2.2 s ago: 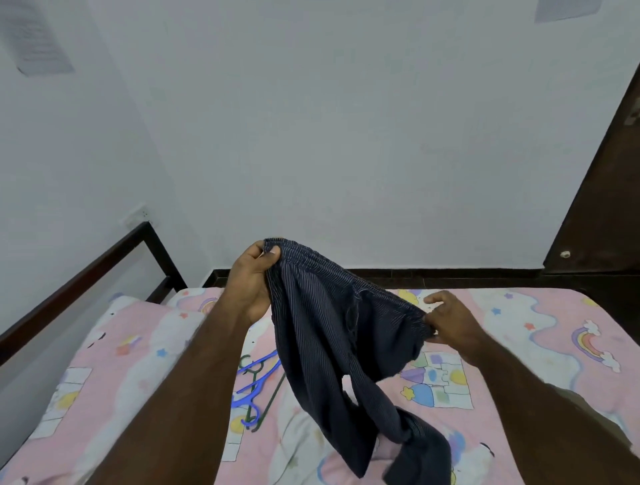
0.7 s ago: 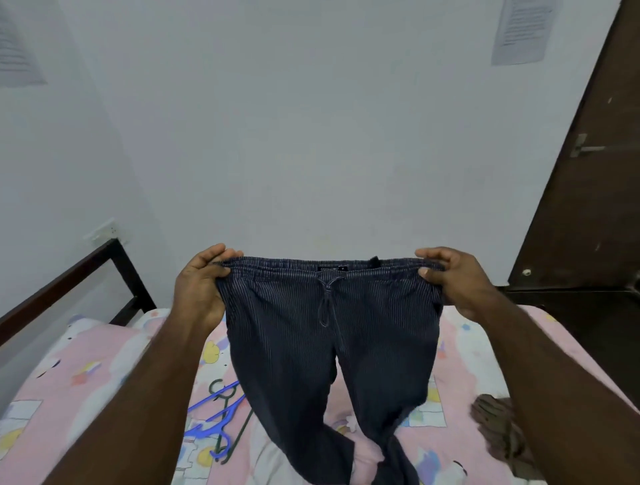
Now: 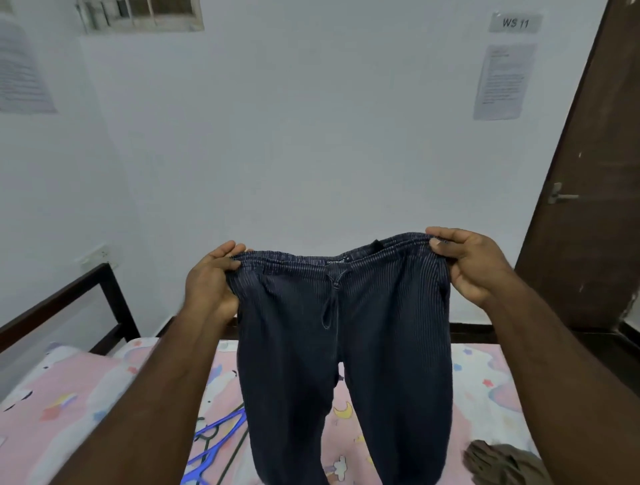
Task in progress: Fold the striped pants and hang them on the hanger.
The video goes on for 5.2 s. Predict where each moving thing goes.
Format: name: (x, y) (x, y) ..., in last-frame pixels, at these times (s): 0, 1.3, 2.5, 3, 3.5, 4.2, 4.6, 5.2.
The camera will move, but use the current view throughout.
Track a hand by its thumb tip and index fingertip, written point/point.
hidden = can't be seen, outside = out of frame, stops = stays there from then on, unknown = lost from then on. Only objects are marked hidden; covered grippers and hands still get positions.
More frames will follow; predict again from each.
dark striped pants: (342, 340) (334, 338) (343, 347) (339, 342) (333, 320) (352, 341) (341, 340) (356, 341)
left hand: (240, 269)/(238, 245) (315, 253)/(321, 222) (342, 235)/(338, 215) (295, 247)/(293, 243) (292, 210)/(294, 206) (309, 264)/(301, 228) (305, 256)/(299, 217) (320, 299)/(317, 261)
right hand: (431, 247)/(425, 235) (335, 250)/(337, 224) (343, 236)/(355, 215) (376, 234)/(381, 218) (391, 219)/(391, 197) (380, 233)/(382, 215) (380, 249)/(378, 234) (380, 239)/(380, 219)

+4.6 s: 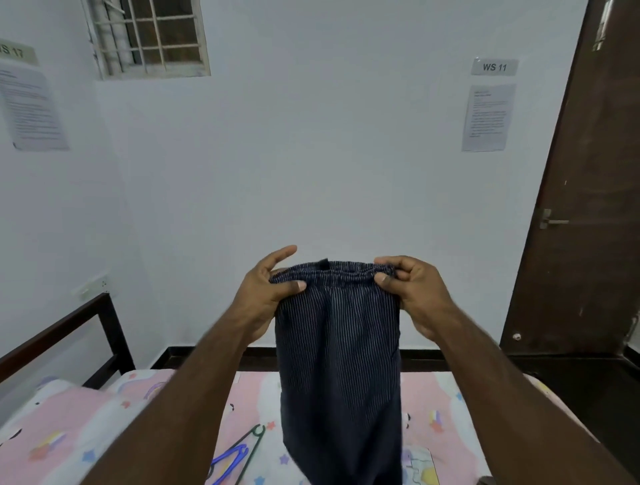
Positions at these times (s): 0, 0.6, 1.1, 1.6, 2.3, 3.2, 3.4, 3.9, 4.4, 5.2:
dark striped pants: (340, 370) (355, 371) (339, 364) (339, 365) (336, 374) (323, 349) (317, 366) (305, 411) (308, 413) (325, 403)
left hand: (304, 287)/(298, 249) (319, 328)/(316, 291) (297, 277)/(289, 251) (293, 257)/(286, 235) (291, 270)/(286, 253) (288, 236)/(282, 221) (283, 260)/(278, 245) (332, 331)/(318, 322) (326, 330)/(323, 324) (306, 338)/(304, 312)
right hand: (375, 279)/(373, 265) (375, 269)/(375, 250) (385, 263)/(385, 253) (385, 241)/(389, 230) (377, 262)/(375, 259) (376, 234)/(378, 228) (370, 257)/(370, 250) (322, 309)/(332, 300) (342, 407)/(337, 391) (337, 375)/(334, 378)

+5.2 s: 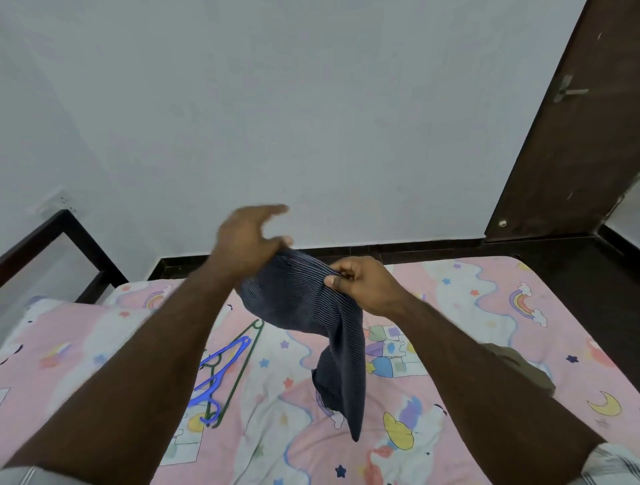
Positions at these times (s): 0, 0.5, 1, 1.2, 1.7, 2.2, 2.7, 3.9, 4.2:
dark striped pants: (315, 305) (319, 335) (322, 330) (314, 333) (305, 317) (301, 313) (321, 334) (299, 318) (317, 338)
left hand: (289, 241)/(284, 212) (330, 275)/(327, 273) (298, 256)/(297, 263) (309, 246)/(307, 254) (306, 241)/(306, 249) (267, 252)/(266, 261) (276, 251)/(275, 261) (282, 245)/(278, 256) (336, 291)/(333, 261)
right hand: (326, 277)/(323, 279) (343, 292)/(344, 283) (347, 299)/(345, 292) (346, 301)/(346, 297) (327, 308)/(324, 286) (359, 293)/(355, 290) (335, 313)/(332, 318) (375, 322)/(379, 332) (339, 294)/(342, 303)

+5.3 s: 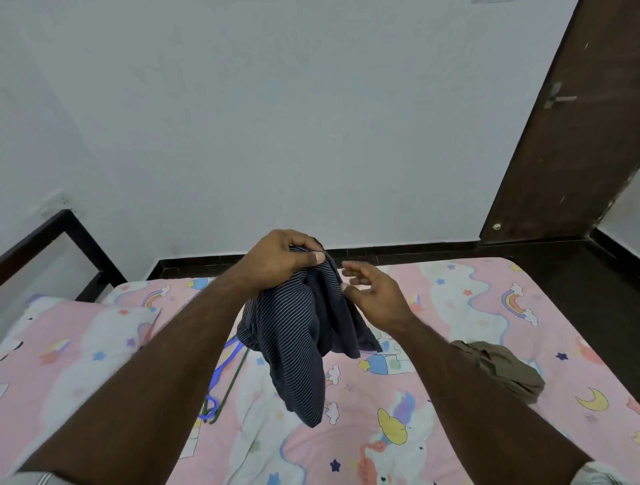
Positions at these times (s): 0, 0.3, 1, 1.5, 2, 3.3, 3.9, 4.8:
dark striped pants: (302, 320) (298, 326) (287, 306) (301, 324) (322, 355) (314, 346) (318, 331) (312, 346)
left hand: (321, 256)/(323, 257) (319, 264)/(321, 261) (271, 236)/(273, 237) (281, 262)/(275, 245) (334, 285)/(323, 284) (281, 346)/(281, 342) (262, 300)/(267, 282) (295, 251)/(284, 250)
right hand: (343, 285)/(342, 266) (337, 305)/(328, 299) (400, 334)/(395, 335) (367, 313)/(364, 315) (340, 292)/(337, 270) (352, 283)/(348, 278) (365, 287)/(365, 278) (314, 274)/(329, 256)

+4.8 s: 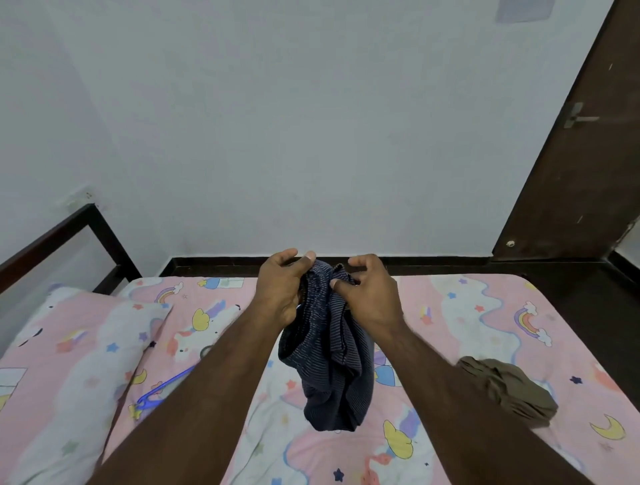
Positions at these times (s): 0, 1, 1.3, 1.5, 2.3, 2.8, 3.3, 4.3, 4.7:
dark striped pants: (328, 350) (350, 352) (348, 351) (352, 340) (351, 337) (354, 406) (353, 404) (356, 400) (356, 400)
blue plastic hanger: (165, 390) (165, 390) (165, 390) (165, 390) (165, 390) (165, 390) (165, 390) (204, 381) (204, 387)
left hand: (315, 255)/(304, 253) (339, 284)/(339, 273) (322, 303)/(324, 291) (321, 308)/(323, 298) (327, 338)/(335, 325) (315, 433)/(324, 435) (309, 418)/(310, 426) (219, 390)/(212, 397) (227, 398)/(207, 407)
right hand: (334, 279)/(349, 262) (344, 291)/(341, 268) (368, 301)/(369, 294) (368, 302)/(371, 298) (386, 332)/(375, 325) (376, 484)/(374, 462) (351, 457)/(355, 428) (231, 395)/(235, 378) (236, 399)/(242, 381)

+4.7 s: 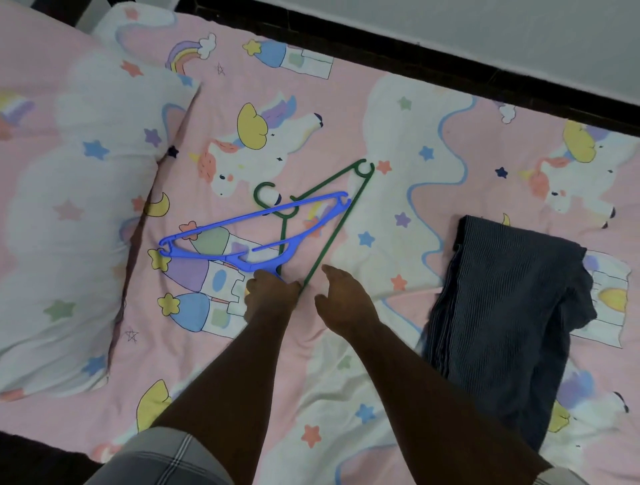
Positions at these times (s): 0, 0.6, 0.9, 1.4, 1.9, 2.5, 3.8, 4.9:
dark striped pants: (505, 325) (505, 325) (505, 325) (505, 325) (505, 325) (505, 325) (496, 342) (503, 370)
blue plastic hanger: (258, 240) (338, 240) (504, 298) (550, 422) (544, 358) (500, 285) (469, 321) (481, 287)
left hand: (302, 281)/(268, 280) (330, 299)/(320, 298) (475, 352)/(458, 361) (584, 463)/(570, 470) (573, 351)/(545, 311) (560, 325)/(552, 325) (526, 353)/(506, 341) (497, 336)/(499, 326)
right hand: (321, 296)/(327, 264) (406, 313)/(400, 269) (538, 370)/(534, 351) (620, 459)/(610, 424) (636, 395)/(615, 388) (568, 323)/(557, 316) (579, 302)/(561, 285) (540, 335)/(537, 336)

